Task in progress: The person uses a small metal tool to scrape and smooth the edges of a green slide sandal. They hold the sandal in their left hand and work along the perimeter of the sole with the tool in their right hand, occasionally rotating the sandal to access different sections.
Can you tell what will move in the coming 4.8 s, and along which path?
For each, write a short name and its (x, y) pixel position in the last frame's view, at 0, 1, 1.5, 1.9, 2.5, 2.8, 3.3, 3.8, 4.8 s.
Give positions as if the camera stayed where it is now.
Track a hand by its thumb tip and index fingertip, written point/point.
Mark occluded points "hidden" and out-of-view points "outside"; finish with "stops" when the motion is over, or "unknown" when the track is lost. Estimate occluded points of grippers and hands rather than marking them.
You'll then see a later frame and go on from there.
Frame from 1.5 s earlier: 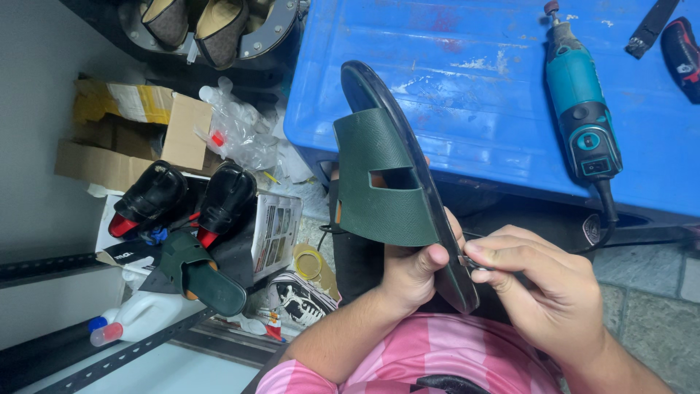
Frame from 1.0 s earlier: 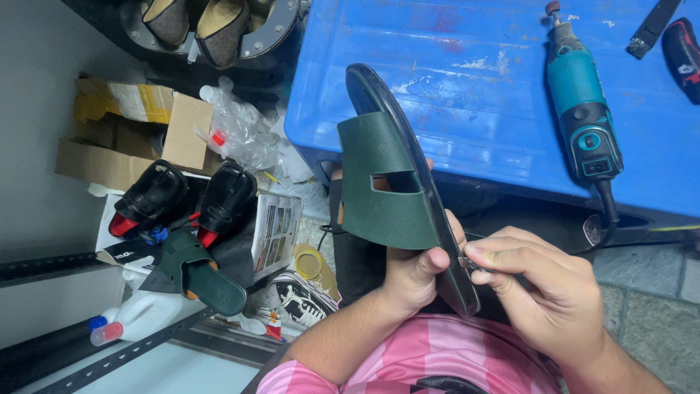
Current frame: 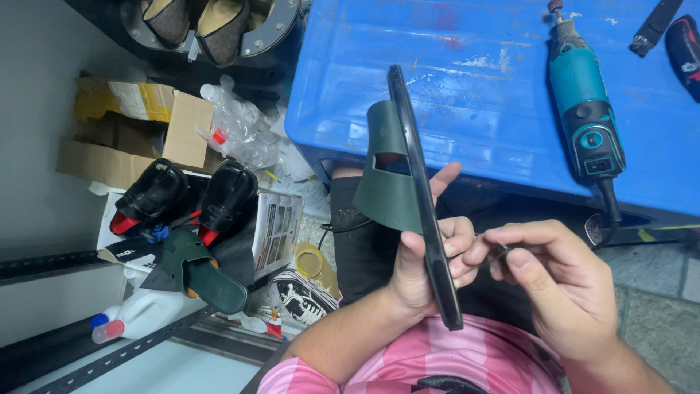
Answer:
green slide sandal: (413, 190) (436, 168) (404, 169) (376, 184) (376, 195) (368, 198) (364, 200) (363, 201) (359, 202)
small metal scraping tool: (500, 251) (503, 295) (524, 285) (516, 263) (510, 262) (490, 255) (488, 255) (485, 261) (490, 264)
left hand: (401, 240)/(451, 167) (406, 180)/(476, 179) (419, 196)/(436, 197) (400, 213)/(414, 189) (404, 242)/(426, 210) (413, 239)/(422, 204) (414, 243)/(420, 206) (408, 248)/(419, 209) (414, 256)/(414, 212)
right hand: (515, 257)/(498, 235) (451, 300)/(463, 258) (472, 287)/(490, 238) (507, 273)/(506, 234) (507, 274)/(505, 238) (490, 267)/(498, 245) (489, 265)/(488, 245) (485, 266)/(487, 247) (490, 268)/(492, 251)

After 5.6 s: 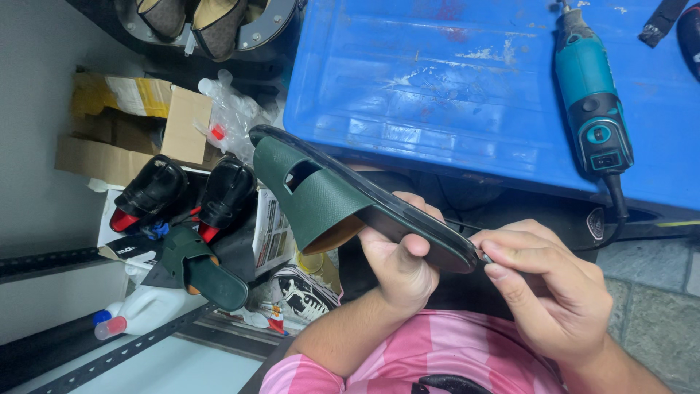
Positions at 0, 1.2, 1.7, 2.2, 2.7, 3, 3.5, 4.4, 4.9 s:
green slide sandal: (353, 199) (368, 195) (378, 195) (379, 187) (380, 187) (379, 188) (380, 189) (390, 148) (381, 105)
small metal scraping tool: (488, 260) (468, 251) (468, 253) (466, 256) (466, 257) (467, 259) (466, 257) (513, 235) (501, 172)
left hand: (415, 253)/(411, 208) (407, 240)/(421, 213) (413, 243)/(427, 218) (403, 222)/(406, 190) (406, 209)/(416, 202) (408, 212)/(417, 205) (410, 213)/(414, 211) (412, 156)/(435, 160) (419, 124)/(417, 113)
right hand: (489, 262)/(491, 245) (471, 257)/(473, 240) (470, 257)/(472, 241) (470, 263)/(472, 248) (470, 265)/(470, 248) (469, 265)/(472, 248) (470, 263)/(470, 248) (459, 235)/(480, 194) (475, 179)/(488, 142)

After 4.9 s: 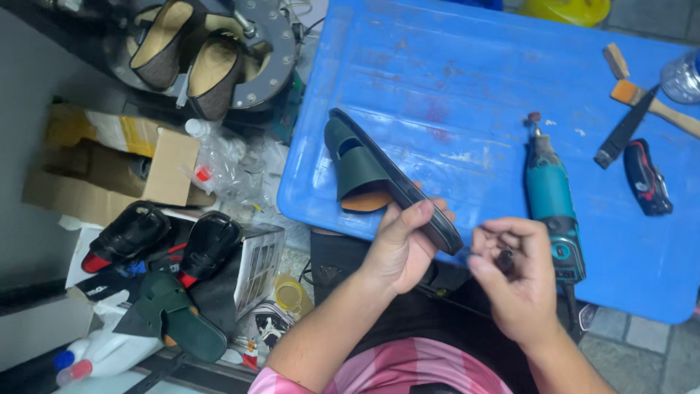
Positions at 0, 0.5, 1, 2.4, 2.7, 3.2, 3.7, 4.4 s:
green slide sandal: (387, 181) (380, 151) (370, 146) stops
small metal scraping tool: (504, 260) (484, 217) (449, 202) (449, 187) stops
left hand: (425, 206)/(422, 187) (408, 169)/(408, 156) (387, 168)/(399, 148) (395, 152)/(400, 148) (397, 152)/(402, 149) (399, 153)/(404, 149) (401, 156)/(404, 152) (407, 159)/(406, 155)
right hand: (479, 263)/(491, 229) (472, 227)/(481, 206) (451, 214)/(453, 184) (451, 196)/(458, 172) stops

